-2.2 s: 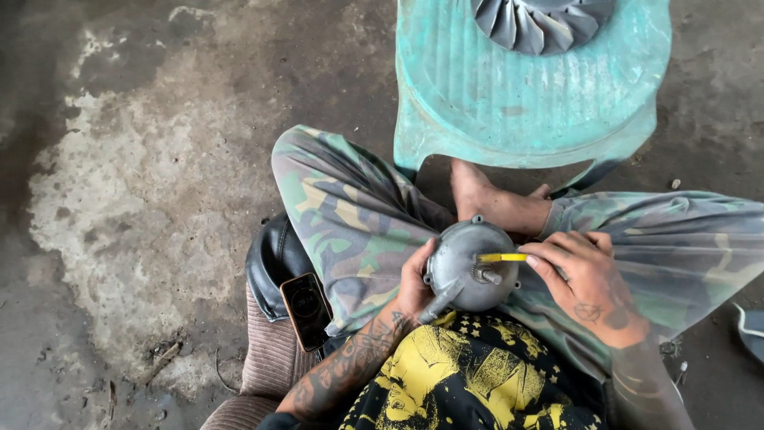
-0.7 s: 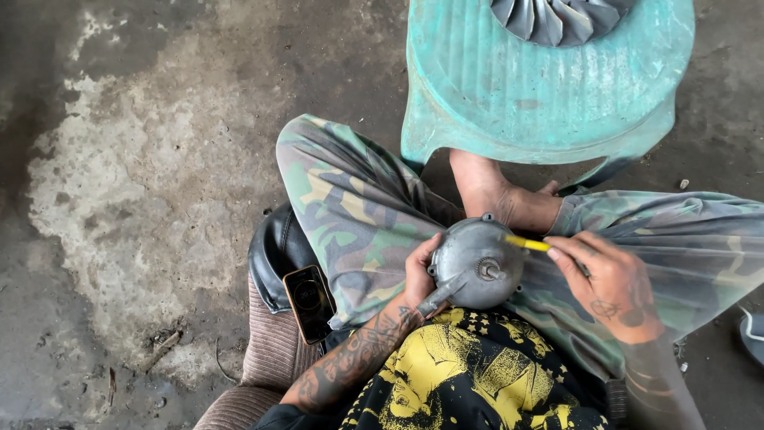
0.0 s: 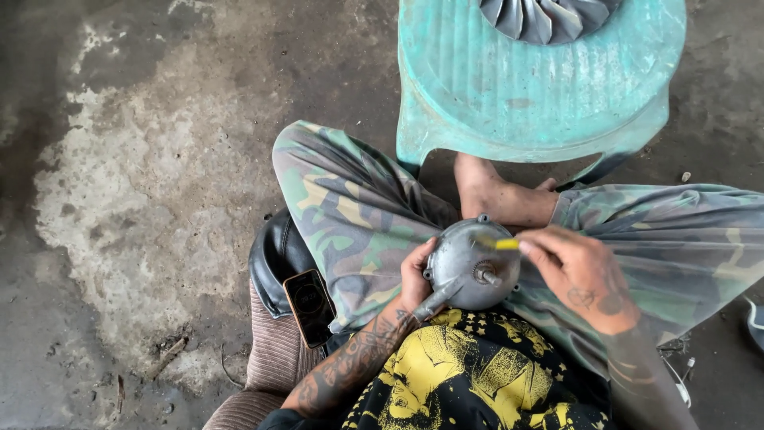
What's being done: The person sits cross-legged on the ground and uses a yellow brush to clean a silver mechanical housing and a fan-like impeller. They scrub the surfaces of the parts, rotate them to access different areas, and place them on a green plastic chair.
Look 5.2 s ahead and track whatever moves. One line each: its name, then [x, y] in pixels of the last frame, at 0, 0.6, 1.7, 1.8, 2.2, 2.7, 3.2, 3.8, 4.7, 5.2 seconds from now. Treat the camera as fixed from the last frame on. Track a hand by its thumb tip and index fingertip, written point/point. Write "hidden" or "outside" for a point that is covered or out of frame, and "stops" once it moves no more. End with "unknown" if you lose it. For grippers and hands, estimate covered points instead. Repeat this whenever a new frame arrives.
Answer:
yellow brush: [504, 244] [508, 255] [589, 159] [603, 139] [606, 104] [636, 84] [598, 142] [597, 137] [600, 118] [615, 127]
round silver housing with shaft and spout: [474, 265] [474, 266] [476, 215] [490, 168] [523, 81] [530, 72] [536, 77] [547, 56] [556, 63] [556, 64]
left hand: [435, 238]/[463, 240] [435, 237]/[465, 240] [430, 199]/[464, 189] [460, 163]/[492, 129] [499, 62]/[510, 55] [515, 64]/[471, 47] [525, 91]/[485, 49] [548, 63]/[557, 38] stops
right hand: [521, 256]/[513, 244] [533, 257]/[527, 246] [601, 165]/[595, 156] [621, 144]/[616, 133] [621, 116]/[615, 107] [625, 114]/[641, 85] [609, 169]/[608, 146] [621, 170]/[618, 135] [627, 161]/[617, 126] [635, 156]/[619, 125]

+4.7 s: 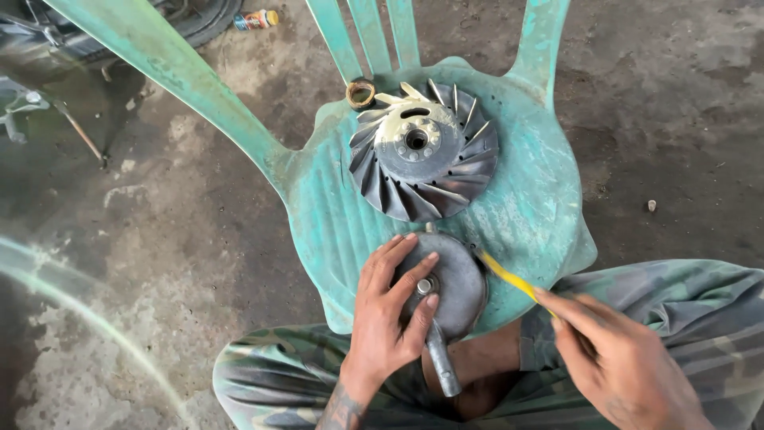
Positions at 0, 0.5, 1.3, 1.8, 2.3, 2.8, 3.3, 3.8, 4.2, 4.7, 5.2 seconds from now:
yellow brush: [517, 282] [535, 291] [527, 319] [520, 317] [509, 287] [519, 317] [524, 320] [519, 333] [515, 348] [523, 340] [528, 311]
left hand: [432, 295]/[436, 258] [433, 295]/[435, 258] [433, 292]/[432, 254] [432, 288]/[427, 251] [433, 287]/[427, 250] [433, 287]/[420, 248] stops
right hand: [561, 330]/[536, 290] [567, 325]/[538, 288] [557, 357]/[535, 326] [544, 357]/[530, 324] [531, 335]/[519, 300] [545, 357]/[530, 320] [544, 359]/[533, 329] [543, 376]/[534, 348] [553, 391]/[536, 358] [565, 378]/[548, 346] [572, 349]/[554, 323]

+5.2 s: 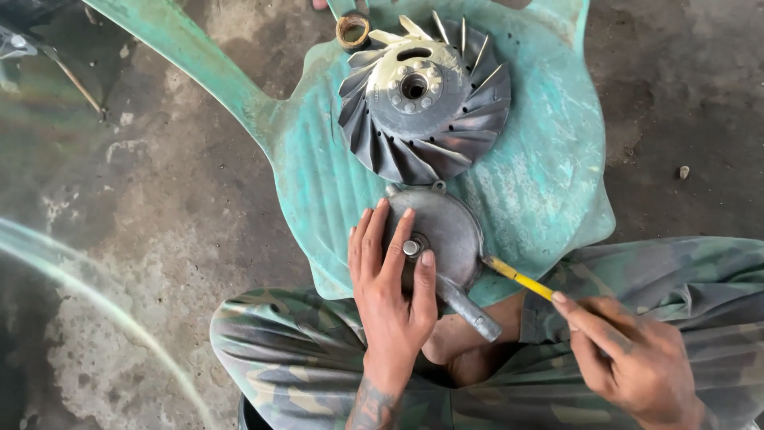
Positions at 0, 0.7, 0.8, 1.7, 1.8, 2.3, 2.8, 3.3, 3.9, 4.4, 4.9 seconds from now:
yellow brush: [530, 284] [546, 282] [514, 292] [519, 250] [510, 270] [502, 280] [502, 264] [454, 243] [455, 239] [470, 256] [477, 219]
round silver housing with shaft and spout: [430, 242] [430, 243] [430, 243] [432, 245] [434, 244] [432, 243] [433, 246] [431, 246] [433, 239] [443, 256] [441, 205]
left hand: [425, 254]/[410, 212] [423, 256]/[416, 213] [423, 255]/[417, 214] [411, 272]/[372, 211] [409, 273]/[372, 210] [400, 276]/[374, 213] [383, 278]/[372, 213] [368, 276]/[375, 206] [379, 226]/[378, 195] [385, 217]/[379, 206] [377, 162]/[376, 156]
right hand: [575, 326]/[558, 299] [585, 305]/[568, 280] [565, 310]/[552, 291] [551, 282]/[543, 254] [546, 294]/[535, 270] [540, 300]/[531, 271] [539, 274]/[521, 249] [466, 224]/[486, 228] [468, 221]/[485, 222] [480, 233]/[496, 234] [489, 199]/[506, 203]

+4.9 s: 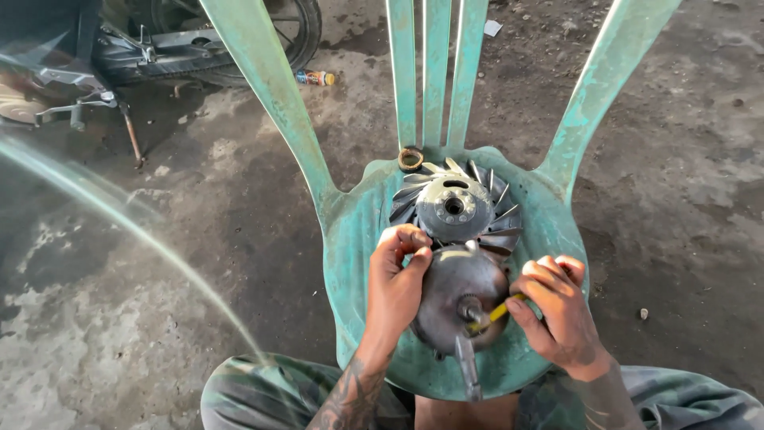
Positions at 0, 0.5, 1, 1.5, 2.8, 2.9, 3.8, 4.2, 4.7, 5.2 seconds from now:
yellow brush: [497, 313] [491, 292] [502, 294] [480, 318] [486, 307] [489, 303] [527, 275] [487, 314] [480, 317] [478, 312]
round silver housing with shaft and spout: [461, 299] [459, 284] stops
left hand: [421, 254]/[424, 249] [418, 247]/[429, 244] [417, 184]/[426, 180] [447, 220]/[448, 215] [420, 192]/[397, 212] [418, 190]/[395, 211] [415, 183]/[400, 208] [415, 182]/[400, 207] [418, 184]/[398, 208] [421, 185]/[396, 209]
right hand: [511, 297]/[518, 305] [508, 273]/[515, 280] [500, 287]/[519, 280] [493, 302]/[513, 294] [498, 283]/[519, 289] [494, 291]/[516, 291] [524, 276]/[538, 275] [496, 295]/[517, 292] [495, 295]/[513, 299] [491, 296]/[513, 292]

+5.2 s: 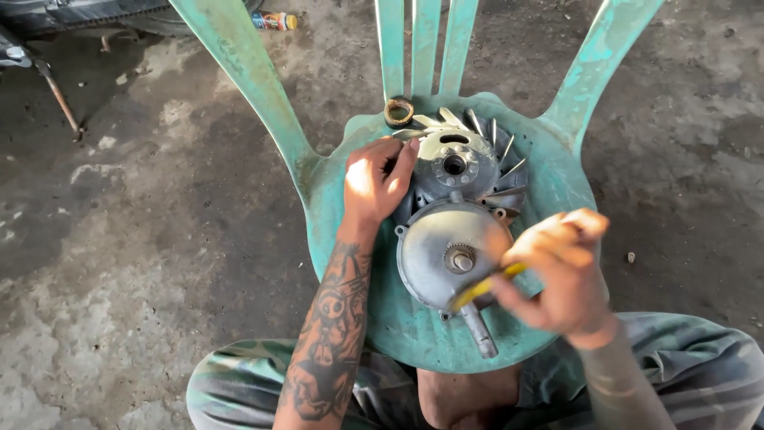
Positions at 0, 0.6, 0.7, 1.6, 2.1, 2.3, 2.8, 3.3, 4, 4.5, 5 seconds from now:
yellow brush: [487, 284] [498, 277] [535, 244] [519, 285] [522, 299] [523, 310] [526, 310] [525, 311] [527, 311] [520, 314] [524, 306]
round silver housing with shaft and spout: [455, 257] [455, 257] [455, 257] [455, 257] [466, 268] [473, 286] [468, 314] [468, 314] [468, 314] [468, 314] [476, 321]
finned metal impeller: [457, 167] [457, 167] [457, 167] [457, 167] [457, 167] [457, 167] [452, 172] [453, 171] [478, 170] [480, 174] [482, 176]
left hand: [412, 142]/[385, 174] [411, 142]/[385, 172] [411, 142]/[386, 172] [437, 158]/[420, 172] [446, 203]/[451, 189] [448, 232]/[450, 232] [409, 246]/[428, 200] [415, 228]/[427, 206] [451, 235]/[452, 221] [446, 247]/[465, 234] [475, 341]/[476, 280]
right hand: [502, 267]/[523, 259] [504, 264]/[528, 264] [530, 246]/[552, 253] [527, 277]/[544, 278] [536, 288]/[541, 293] [536, 297]/[538, 303] [543, 298]/[542, 308] [543, 303]/[538, 305] [541, 300]/[535, 303] [531, 306]/[532, 304] [536, 295]/[551, 294]

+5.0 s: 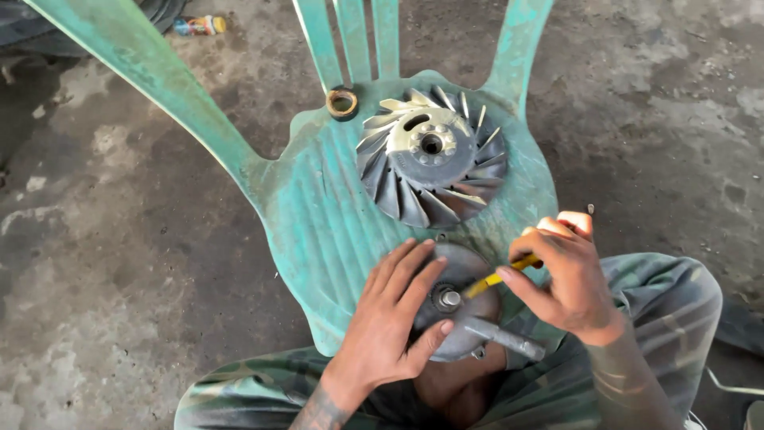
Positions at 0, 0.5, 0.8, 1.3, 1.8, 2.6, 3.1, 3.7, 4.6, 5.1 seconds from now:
yellow brush: [494, 278] [491, 311] [476, 330] [487, 300] [515, 289] [510, 293] [505, 308] [496, 309] [500, 279] [496, 285]
round silver housing with shaft and spout: [451, 301] [448, 301] [446, 301] [450, 305] [454, 300] [450, 297] [419, 302] [428, 303] [429, 303] [415, 296]
left hand: [450, 322]/[442, 261] [431, 312]/[438, 258] [427, 302]/[433, 252] [421, 300]/[431, 254] [419, 292]/[425, 248] [425, 294]/[428, 251] [413, 292]/[415, 251] [418, 294]/[421, 254] [408, 295]/[414, 253] [401, 287]/[400, 250]
right hand: [503, 266]/[518, 261] [498, 295]/[516, 283] [484, 309]/[501, 291] [487, 291]/[508, 279] [512, 283]/[528, 270] [505, 296]/[529, 292] [500, 319]/[524, 304] [491, 311]/[519, 296] [490, 294]/[513, 276] [493, 299]/[510, 275]

